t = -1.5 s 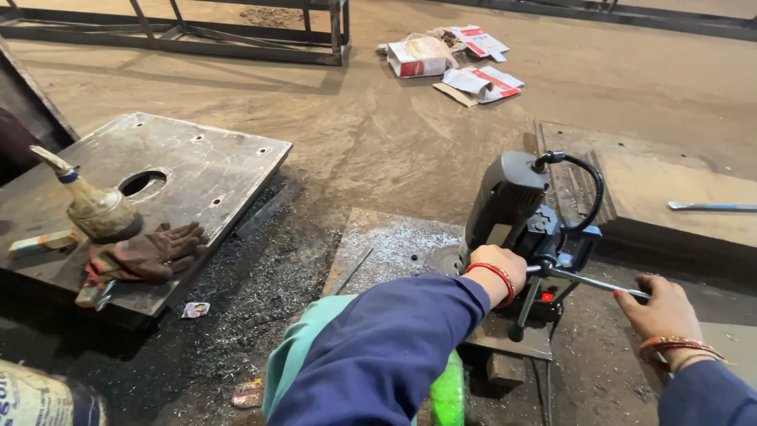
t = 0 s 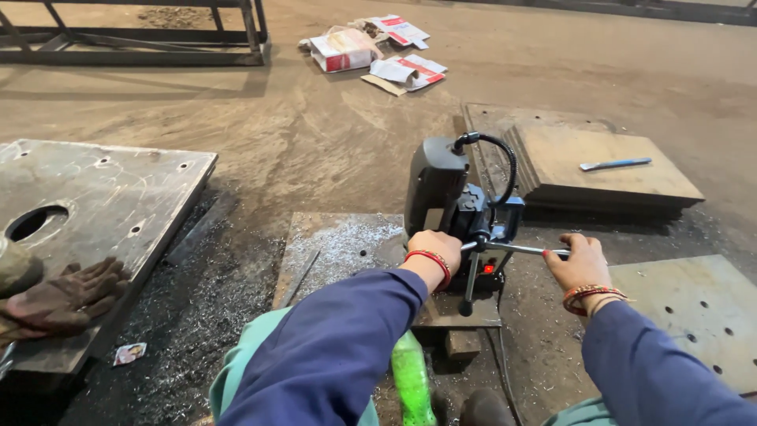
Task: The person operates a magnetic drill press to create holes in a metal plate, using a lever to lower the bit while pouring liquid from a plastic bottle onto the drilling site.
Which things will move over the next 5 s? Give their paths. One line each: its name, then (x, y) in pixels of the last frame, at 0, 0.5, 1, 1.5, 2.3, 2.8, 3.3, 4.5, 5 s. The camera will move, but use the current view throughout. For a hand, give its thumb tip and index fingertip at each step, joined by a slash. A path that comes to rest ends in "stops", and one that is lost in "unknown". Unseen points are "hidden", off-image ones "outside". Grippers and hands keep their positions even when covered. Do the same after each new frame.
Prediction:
three-spoke drill press feed lever: (480, 243) (489, 240) (502, 238) (499, 235) (492, 237) (498, 231) (494, 233) stops
left hand: (444, 260)/(446, 256) (449, 260)/(452, 255) (464, 254)/(478, 244) (463, 251)/(475, 245) (457, 250)/(468, 245) (459, 255)/(445, 264) (457, 257)/(442, 263) stops
right hand: (547, 253)/(565, 237) (571, 274)/(605, 260) (533, 301)/(506, 279) (512, 300)/(492, 271) (513, 295)/(491, 269) (515, 233)/(531, 242) (532, 246)/(557, 239) stops

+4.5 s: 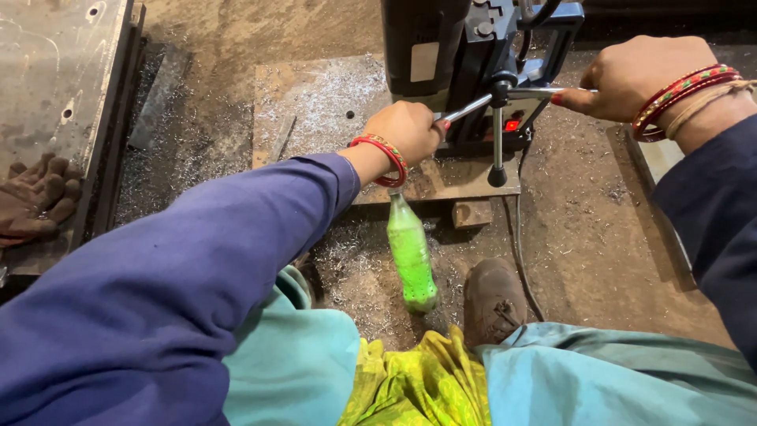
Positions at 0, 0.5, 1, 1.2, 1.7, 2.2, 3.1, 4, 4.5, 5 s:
left hand: (445, 124)/(426, 137) (444, 125)/(424, 138) (444, 124)/(423, 139) (446, 123)/(422, 136) (393, 230)/(364, 239) (426, 253)/(396, 247) (425, 246)/(393, 242) (442, 131)/(424, 140) stops
right hand: (556, 103)/(600, 92) (555, 103)/(597, 92) (555, 103)/(599, 94) (553, 103)/(596, 106) (530, 139)/(543, 157) (517, 147)/(527, 156) (515, 150)/(523, 156) (574, 90)/(577, 107) (566, 97)/(587, 120) (565, 96)/(588, 119)

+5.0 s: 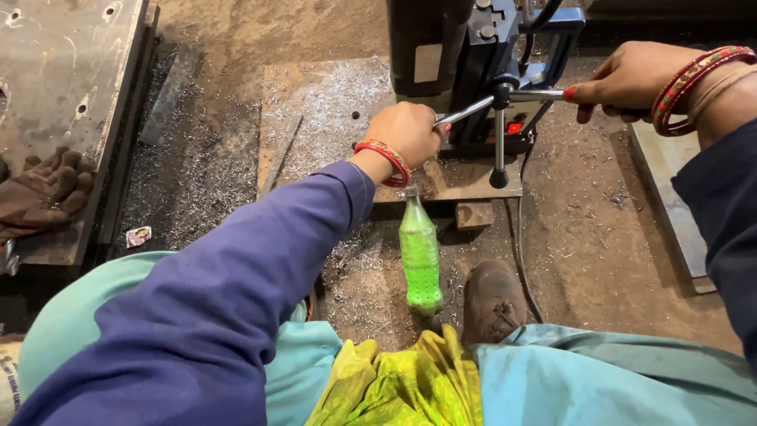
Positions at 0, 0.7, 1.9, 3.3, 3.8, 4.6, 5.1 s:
three-spoke drill press feed lever: (502, 93) (501, 94) (503, 96) (497, 96) (497, 96) (492, 98) (487, 105)
right hand: (567, 96)/(590, 120) (568, 98)/(592, 121) (567, 95)/(592, 124) (558, 95)/(583, 119) (560, 93)/(583, 116) (629, 69)/(652, 46) (546, 153)/(559, 141)

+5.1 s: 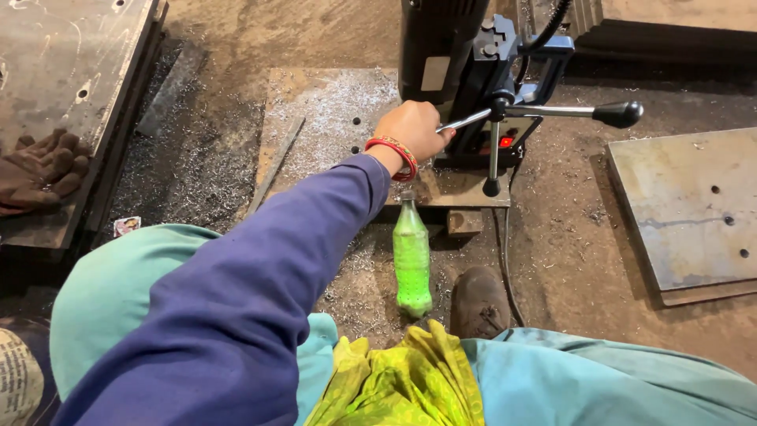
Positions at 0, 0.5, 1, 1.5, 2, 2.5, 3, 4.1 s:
right hand: (552, 153)/(563, 144) (501, 200)/(513, 198) (508, 220)/(520, 220) (551, 245)/(566, 248) (594, 285)/(617, 292) outside/(689, 412) (424, 271)/(448, 279) (404, 266)/(418, 257)

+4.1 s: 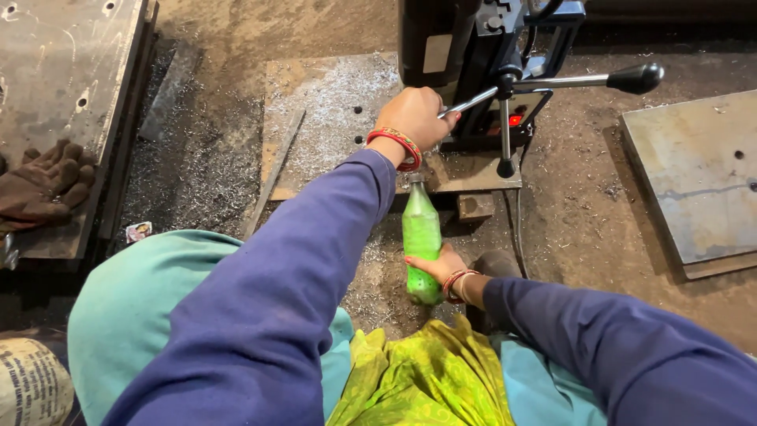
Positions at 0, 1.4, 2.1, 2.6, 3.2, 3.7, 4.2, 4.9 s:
right hand: (409, 259)/(423, 249) (409, 246)/(409, 246) (408, 245)/(408, 246) (406, 251)/(415, 246) (410, 268)/(418, 249) (487, 233)/(473, 220) (576, 86)/(618, 64) (581, 60)/(604, 60)

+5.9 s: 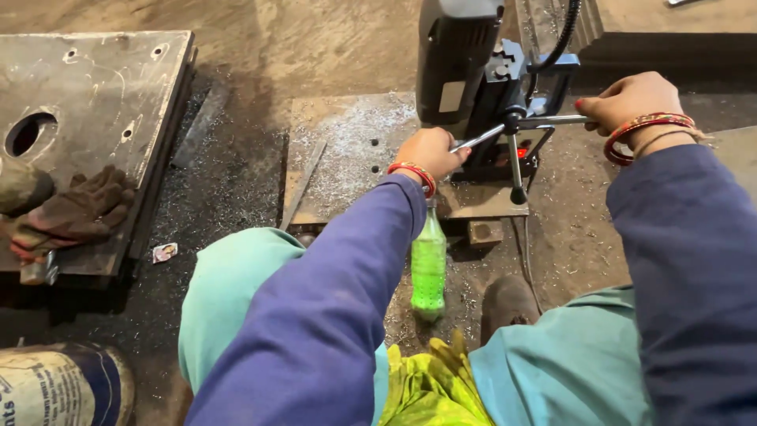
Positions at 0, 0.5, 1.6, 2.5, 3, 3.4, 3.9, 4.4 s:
three-spoke drill press feed lever: (511, 122) (513, 124) (525, 115) (518, 114) (517, 115) (518, 115) (535, 116) (526, 117)
right hand: (579, 103)/(596, 114) (582, 105)/(598, 112) (583, 94)/(600, 89) (581, 92)/(593, 84) (589, 87)/(591, 82) (589, 86)/(591, 80) (602, 93)/(600, 98) (581, 101)/(604, 103)

